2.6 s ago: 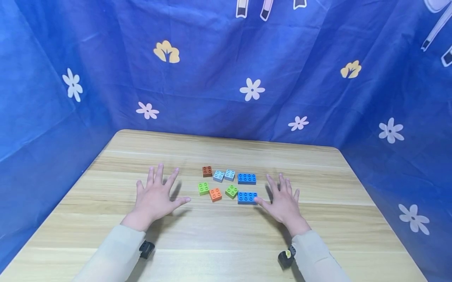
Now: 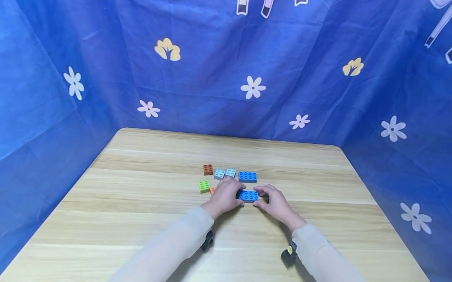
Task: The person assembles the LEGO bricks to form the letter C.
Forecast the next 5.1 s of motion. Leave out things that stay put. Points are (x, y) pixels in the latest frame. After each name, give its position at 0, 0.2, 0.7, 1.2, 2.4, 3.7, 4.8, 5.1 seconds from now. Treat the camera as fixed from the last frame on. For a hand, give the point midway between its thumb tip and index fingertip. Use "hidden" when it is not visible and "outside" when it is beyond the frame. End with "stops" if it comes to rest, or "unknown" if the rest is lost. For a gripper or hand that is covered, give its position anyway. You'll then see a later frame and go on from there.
long blue LEGO brick: (249, 196) (248, 197) (248, 197) (240, 201) (221, 223) stops
left hand: (233, 196) (233, 196) (232, 198) (224, 202) (202, 224) stops
right hand: (242, 197) (242, 198) (242, 198) (234, 202) (215, 225) (225, 208) (221, 191) (222, 191)

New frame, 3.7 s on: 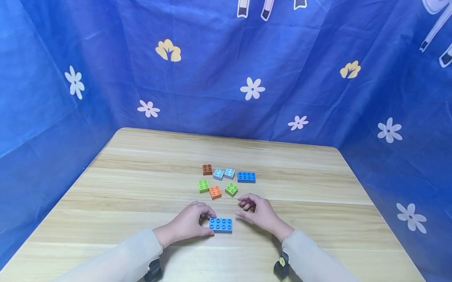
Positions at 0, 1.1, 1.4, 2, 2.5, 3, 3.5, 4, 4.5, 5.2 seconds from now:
lime green square LEGO brick: (232, 190) (232, 190) (232, 189) (238, 199) (236, 213) (234, 220) stops
left hand: (203, 228) (203, 228) (203, 228) (202, 227) (202, 228) (202, 228) (202, 227) (202, 227) (199, 219) (185, 189)
right hand: (225, 208) (220, 192) (221, 192) (228, 201) (226, 216) (224, 222) (222, 224) stops

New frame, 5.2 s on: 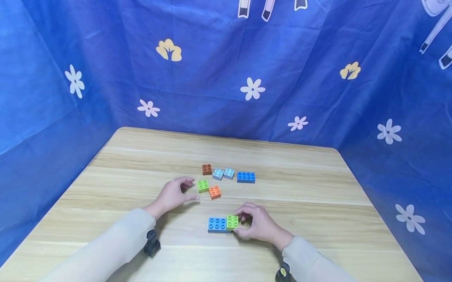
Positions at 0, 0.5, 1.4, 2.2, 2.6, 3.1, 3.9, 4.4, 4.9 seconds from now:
lime green square LEGO brick: (203, 186) (203, 186) (199, 192) (205, 214) (208, 219) stops
left hand: (184, 189) (189, 186) (185, 194) (192, 216) (194, 221) (195, 224) stops

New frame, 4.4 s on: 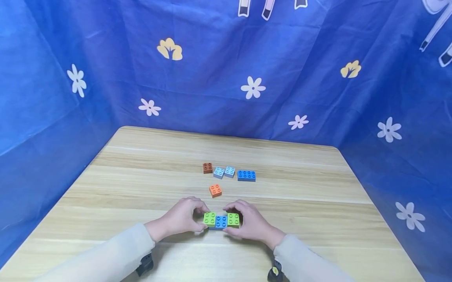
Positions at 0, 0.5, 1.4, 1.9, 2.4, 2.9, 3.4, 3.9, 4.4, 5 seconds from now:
orange square LEGO brick: (215, 190) (215, 190) (215, 190) (215, 190) (215, 190) (207, 192) (206, 201) (209, 212) stops
left hand: (195, 223) (195, 223) (192, 199) (202, 191) (202, 192) (194, 193) (193, 203) (196, 215) (198, 218) (197, 219)
right hand: (211, 221) (201, 223) stops

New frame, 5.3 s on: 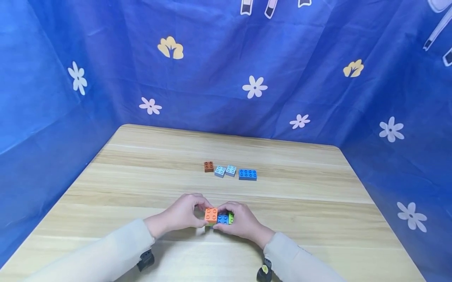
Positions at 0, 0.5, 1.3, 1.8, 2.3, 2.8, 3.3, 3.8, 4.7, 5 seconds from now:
brown square LEGO brick: (208, 166) (208, 166) (208, 166) (208, 166) (208, 166) (209, 167) (209, 167) (206, 171) (211, 200) (212, 209)
left hand: (198, 219) (196, 219) (195, 214) (191, 181) (191, 165) (195, 165) (195, 166) (193, 171) (197, 202) (198, 210)

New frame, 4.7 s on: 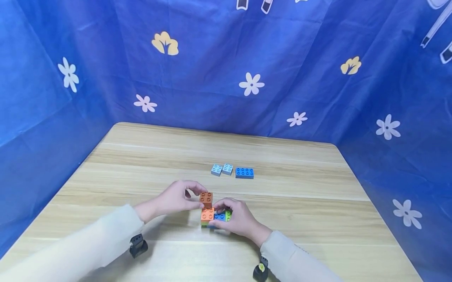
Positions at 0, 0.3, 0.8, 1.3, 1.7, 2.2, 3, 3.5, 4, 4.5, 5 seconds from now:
brown square LEGO brick: (206, 199) (207, 208) stops
left hand: (193, 201) (194, 209) (194, 214) (194, 215) (193, 215) (193, 215) (191, 198) (195, 176) (199, 168) (203, 169) (199, 170)

